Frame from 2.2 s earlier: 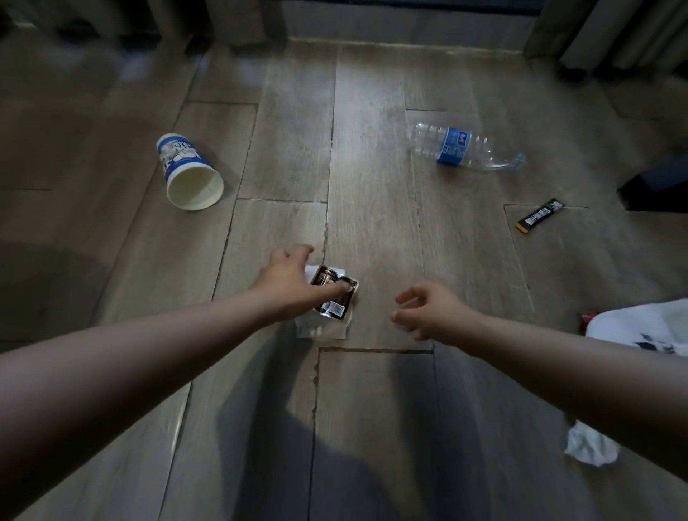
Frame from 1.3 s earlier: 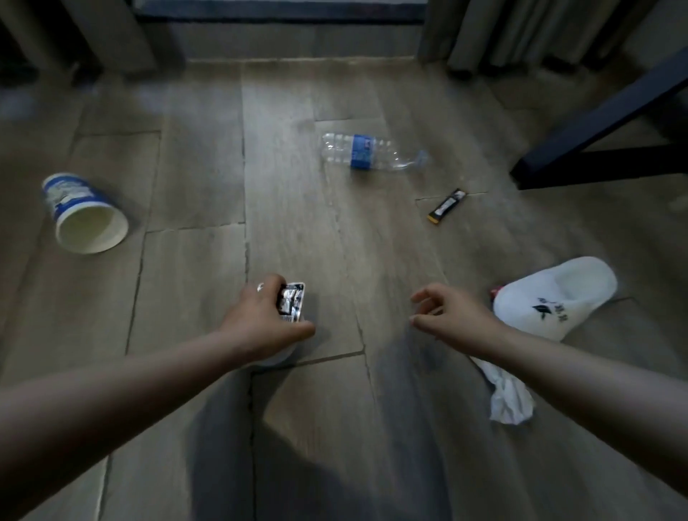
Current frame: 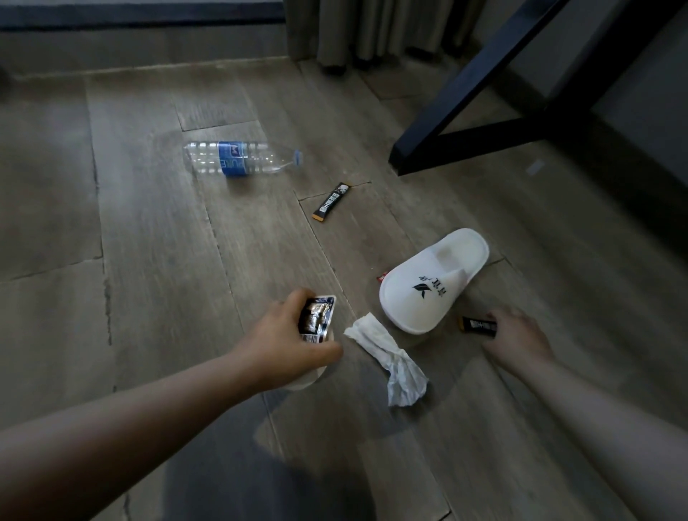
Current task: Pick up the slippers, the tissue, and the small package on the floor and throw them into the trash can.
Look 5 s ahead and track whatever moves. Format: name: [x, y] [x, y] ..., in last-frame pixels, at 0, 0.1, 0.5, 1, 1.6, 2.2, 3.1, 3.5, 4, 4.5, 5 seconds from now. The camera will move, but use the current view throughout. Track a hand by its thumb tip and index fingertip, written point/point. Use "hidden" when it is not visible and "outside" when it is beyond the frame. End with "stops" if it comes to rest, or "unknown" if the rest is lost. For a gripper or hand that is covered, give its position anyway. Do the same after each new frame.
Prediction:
small dark package with white wrapping: [315, 321] [320, 322] [308, 323] [295, 324] [277, 324] [271, 318] [273, 316] [268, 283] [96, 119] hidden hidden
white slipper: [433, 281] [433, 281] [433, 281] [433, 281] [433, 281] [434, 272] [444, 267] [435, 278] [544, 214] hidden hidden
crumpled white tissue: [389, 360] [389, 360] [389, 360] [389, 360] [372, 341] [417, 287] [406, 285] [398, 285] [482, 154] hidden hidden
black stick sachet: [479, 325] [479, 327] [475, 342] [415, 347] [381, 332] hidden hidden hidden hidden hidden hidden
left hand: [338, 345]/[326, 304] [341, 348]/[331, 304] [330, 348]/[319, 306] [316, 350]/[306, 309] [298, 347]/[287, 309] [293, 340]/[283, 307] [295, 336]/[283, 306] [287, 308]/[281, 272] [133, 108]/[176, 143] unknown
right hand: [489, 337]/[489, 321] [493, 342]/[491, 330] [471, 359]/[479, 354] [408, 359]/[414, 351] [385, 356]/[388, 337] [409, 307]/[436, 251] [384, 308]/[418, 259] [372, 310]/[409, 265] [388, 195]/[467, 187] unknown

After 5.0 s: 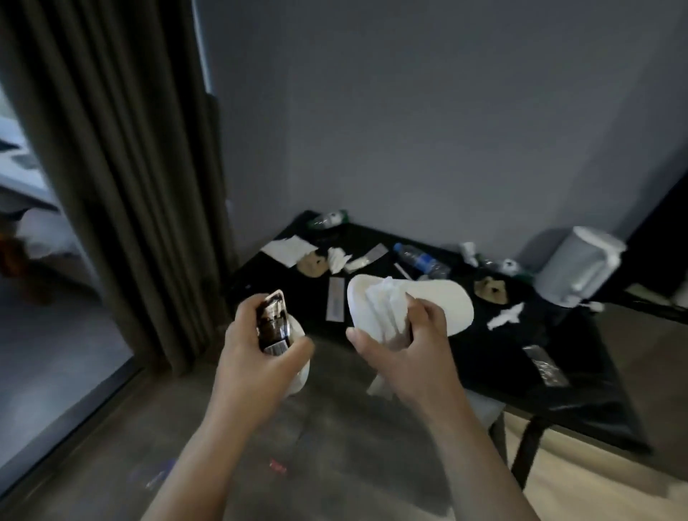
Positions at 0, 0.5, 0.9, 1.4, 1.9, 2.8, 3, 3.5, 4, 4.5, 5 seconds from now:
small dark package with white wrapping: [275, 325] outside hidden hidden hidden hidden outside outside outside outside outside
white slipper: [419, 302] outside hidden hidden hidden hidden hidden hidden hidden outside outside
crumpled white tissue: [386, 314] outside hidden hidden hidden hidden hidden hidden hidden outside outside
left hand: [307, 343]/[287, 301] outside unknown
right hand: [354, 334]/[399, 288] outside unknown

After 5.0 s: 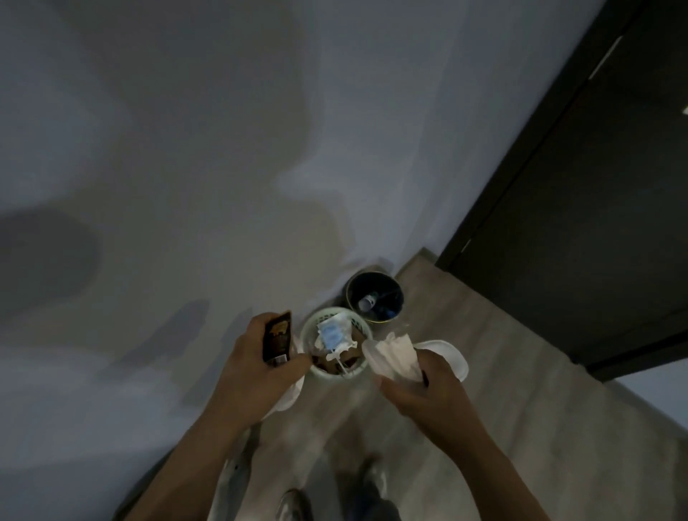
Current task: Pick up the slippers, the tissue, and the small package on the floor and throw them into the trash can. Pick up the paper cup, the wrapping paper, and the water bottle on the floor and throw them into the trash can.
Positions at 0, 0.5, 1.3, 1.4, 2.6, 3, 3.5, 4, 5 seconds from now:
small dark package with white wrapping: [278, 341] [314, 298] [307, 339] [304, 342] [323, 331] [332, 327] [337, 313] hidden hidden
white slipper: [435, 356] [400, 302] [349, 327] [348, 332] [347, 341] [347, 341] [347, 341] [347, 341] hidden
crumpled white tissue: [397, 357] [384, 281] [338, 317] [336, 325] [340, 333] [340, 333] [340, 333] [340, 333] hidden
black stick sachet: [425, 378] hidden hidden hidden [346, 340] [351, 343] [351, 343] hidden hidden
left hand: [303, 357]/[289, 319] [332, 306]/[316, 286] [321, 342]/[307, 334] [318, 344]/[304, 335] [334, 335]/[319, 323] [343, 331]/[320, 317] [337, 326]/[330, 318] [364, 194]/[361, 176] outside
right hand: [377, 379]/[393, 356] [372, 309]/[378, 302] [331, 331]/[334, 329] [329, 338]/[332, 336] [353, 345]/[356, 340] [362, 343]/[367, 337] [372, 335]/[375, 326] [409, 198]/[413, 179] outside

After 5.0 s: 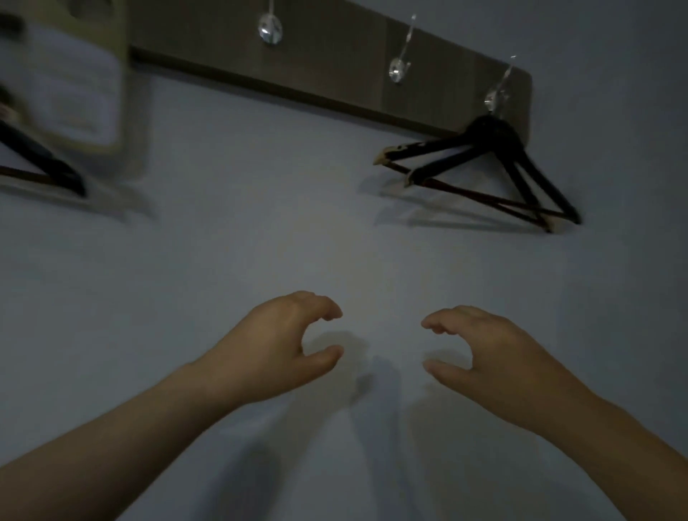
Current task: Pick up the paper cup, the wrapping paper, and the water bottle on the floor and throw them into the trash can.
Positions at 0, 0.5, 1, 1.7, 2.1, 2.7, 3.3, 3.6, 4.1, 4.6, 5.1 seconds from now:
left hand: [345, 346]/[348, 307] outside unknown
right hand: [422, 358]/[415, 319] outside/[5, 337] unknown

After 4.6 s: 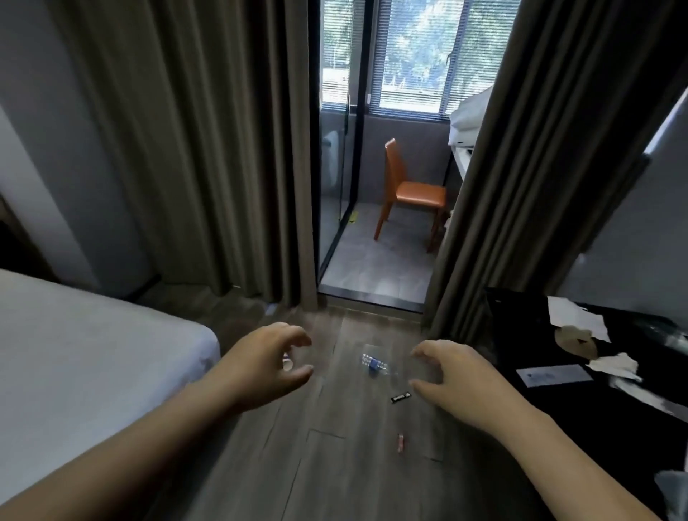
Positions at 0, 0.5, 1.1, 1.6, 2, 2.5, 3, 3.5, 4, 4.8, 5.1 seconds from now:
blue and white paper cup: [286, 362] [286, 362] [286, 362] [286, 362] [286, 362] [286, 362] [292, 358] [340, 365] [357, 386] stops
left hand: [317, 364]/[317, 341] [307, 309]/[306, 298] [302, 289]/[302, 285] [328, 297]/[325, 297] [315, 325]/[310, 324] [303, 355]/[290, 350] [300, 362]/[292, 349] [341, 368]/[342, 352] [356, 392]/[362, 371] stops
right hand: [408, 382]/[408, 354] [369, 318]/[369, 306] [348, 294]/[352, 289] [365, 295]/[367, 293] [348, 326]/[350, 324] [323, 363]/[322, 360] [322, 372]/[322, 367] [357, 386]/[359, 382] [388, 412]/[392, 411] [396, 430]/[410, 428] [394, 437]/[409, 436]

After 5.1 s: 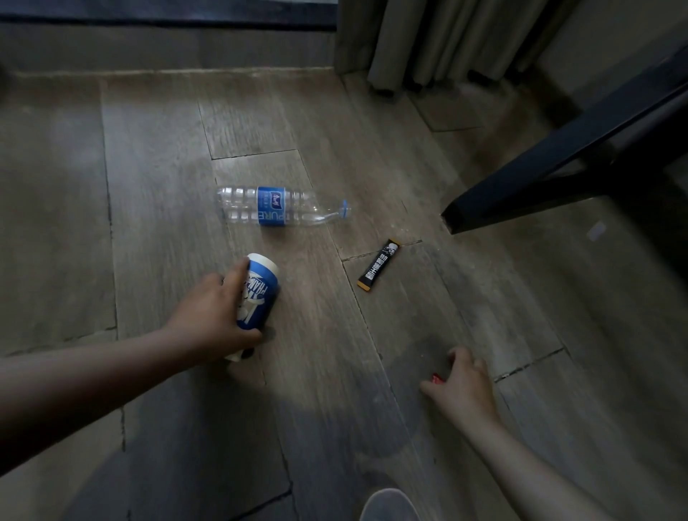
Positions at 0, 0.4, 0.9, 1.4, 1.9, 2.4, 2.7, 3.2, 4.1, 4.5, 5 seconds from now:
blue and white paper cup: [255, 302] [254, 302] [254, 302] [266, 304] [281, 304] [285, 297] [287, 300] [291, 304] [280, 295] [256, 284] [181, 275]
red wrapper: [436, 379] [412, 341] [413, 345] [302, 353] [302, 353] [302, 353] [302, 353] [302, 353] [293, 321] [265, 314] [203, 295]
black stick sachet: [378, 265] [378, 265] [378, 265] [378, 265] [377, 265] [328, 336] [330, 336] [330, 336] [318, 312] [304, 298] [238, 252]
left hand: [264, 332]/[244, 251] [264, 332]/[245, 250] [265, 332]/[246, 251] [274, 331]/[260, 251] [295, 327]/[274, 257] [294, 327]/[278, 251] [303, 351]/[277, 260] [315, 337]/[270, 252] [289, 333]/[261, 274] [267, 319]/[245, 265] [210, 291]/[176, 255]
right hand: [421, 382]/[449, 353] [397, 341]/[417, 304] [398, 357]/[423, 324] [358, 357]/[370, 309] [383, 284]/[389, 242] [345, 355]/[340, 315] [373, 344]/[367, 322] [375, 354]/[362, 339] [395, 333]/[389, 318] [383, 332]/[376, 318] [316, 260]/[321, 234]

